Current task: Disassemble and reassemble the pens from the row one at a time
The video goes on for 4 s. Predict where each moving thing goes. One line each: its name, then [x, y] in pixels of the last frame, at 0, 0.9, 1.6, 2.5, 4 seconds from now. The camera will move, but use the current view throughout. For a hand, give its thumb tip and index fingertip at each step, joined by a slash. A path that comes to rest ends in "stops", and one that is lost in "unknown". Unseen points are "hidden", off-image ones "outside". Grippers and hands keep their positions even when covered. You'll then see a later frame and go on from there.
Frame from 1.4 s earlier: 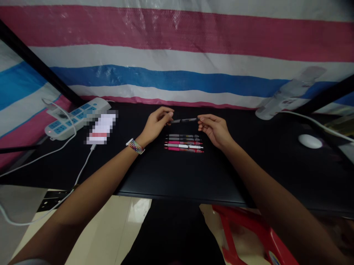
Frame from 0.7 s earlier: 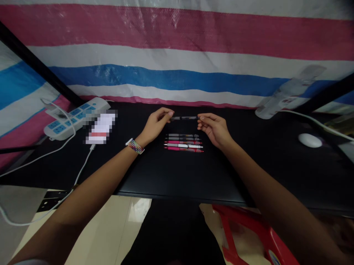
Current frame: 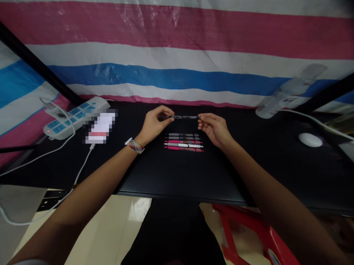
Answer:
right hand: [199, 116]/[199, 116] [206, 112]/[196, 112] [207, 113]/[202, 110] [208, 113]/[204, 109] [205, 112]/[203, 110]

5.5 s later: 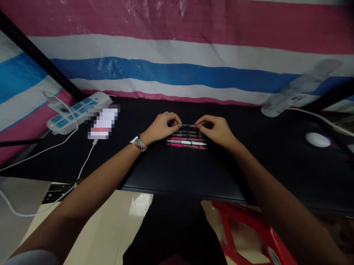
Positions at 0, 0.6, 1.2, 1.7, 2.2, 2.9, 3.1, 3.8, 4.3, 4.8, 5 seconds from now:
pink pen: [187, 146] [187, 146] [183, 149] [183, 150] [189, 122] [188, 117] [188, 114] [189, 112] [190, 110] stops
left hand: [180, 125]/[181, 127] [178, 128]/[181, 129] [178, 127]/[180, 128] [182, 120]/[181, 125] [185, 120]/[185, 119] [180, 108]/[176, 119] [182, 110]/[179, 117] [178, 107]/[179, 112] [175, 109]/[173, 108] [170, 107]/[172, 104] [170, 107]/[172, 104]
right hand: [198, 127]/[195, 126] [196, 128]/[193, 131] [180, 148]/[184, 153] [181, 148]/[181, 152] [195, 121]/[193, 125] [196, 117]/[197, 115] [199, 115]/[200, 113] [202, 112]/[203, 112] [207, 110]/[207, 110] [211, 110]/[210, 110] [210, 109]/[211, 110]

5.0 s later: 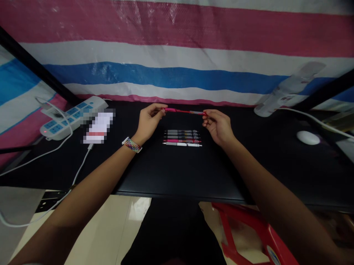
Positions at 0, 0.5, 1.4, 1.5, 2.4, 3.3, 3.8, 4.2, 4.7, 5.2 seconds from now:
left hand: [165, 110]/[167, 107] [172, 113]/[171, 121] [173, 113]/[171, 108] [175, 118]/[171, 107] [174, 116]/[174, 118] [175, 117]/[174, 113] stops
right hand: [204, 111]/[205, 112] [195, 116]/[197, 115] [195, 115]/[197, 114] [195, 115]/[197, 114] [194, 116]/[195, 115] [202, 110]/[190, 110] [205, 112]/[197, 109] stops

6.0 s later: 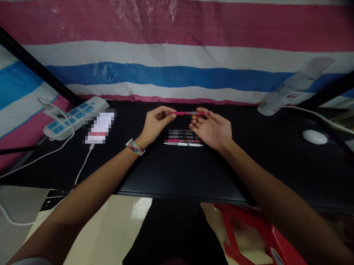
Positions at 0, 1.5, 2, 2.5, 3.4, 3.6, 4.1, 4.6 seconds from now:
pink pen: [187, 113] [185, 124] [185, 128] stops
white pen with grey grip: [184, 144] [184, 144] [184, 144] [184, 144] [184, 144] [182, 144] [181, 150] [188, 124]
left hand: [178, 116]/[176, 113] [177, 124]/[179, 124] [175, 127]/[179, 128] [175, 126]/[178, 128] [175, 126]/[178, 128] [175, 126]/[178, 128] [175, 121]/[178, 122] [182, 122]/[183, 123]
right hand: [208, 109]/[200, 109] [193, 125]/[190, 125] [193, 128]/[188, 128] [194, 128]/[188, 128] [193, 127]/[188, 128] [180, 139]/[180, 145] [177, 150]/[175, 153] [189, 123]/[188, 124]

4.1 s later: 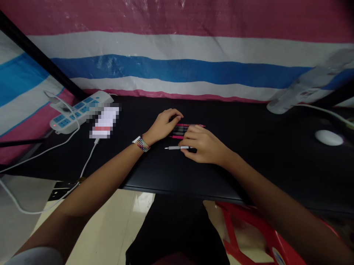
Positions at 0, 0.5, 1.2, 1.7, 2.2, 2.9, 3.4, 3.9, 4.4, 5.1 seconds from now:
white pen with grey grip: [185, 147] [194, 121] [191, 115] [192, 111] [191, 112] [190, 110] [192, 109] [194, 107] stops
left hand: [180, 117]/[183, 119] [187, 118]/[188, 119] [179, 106]/[176, 122] [184, 113]/[181, 108] [179, 104]/[176, 120] [183, 112]/[179, 106] [176, 108]/[177, 106] [173, 109]/[174, 104] stops
right hand: [182, 147]/[180, 150] [195, 119]/[193, 121] [200, 117]/[199, 113] [200, 114]/[203, 109] [203, 112]/[205, 111] [202, 113]/[206, 110] [207, 110]/[209, 108] [212, 109]/[214, 106] stops

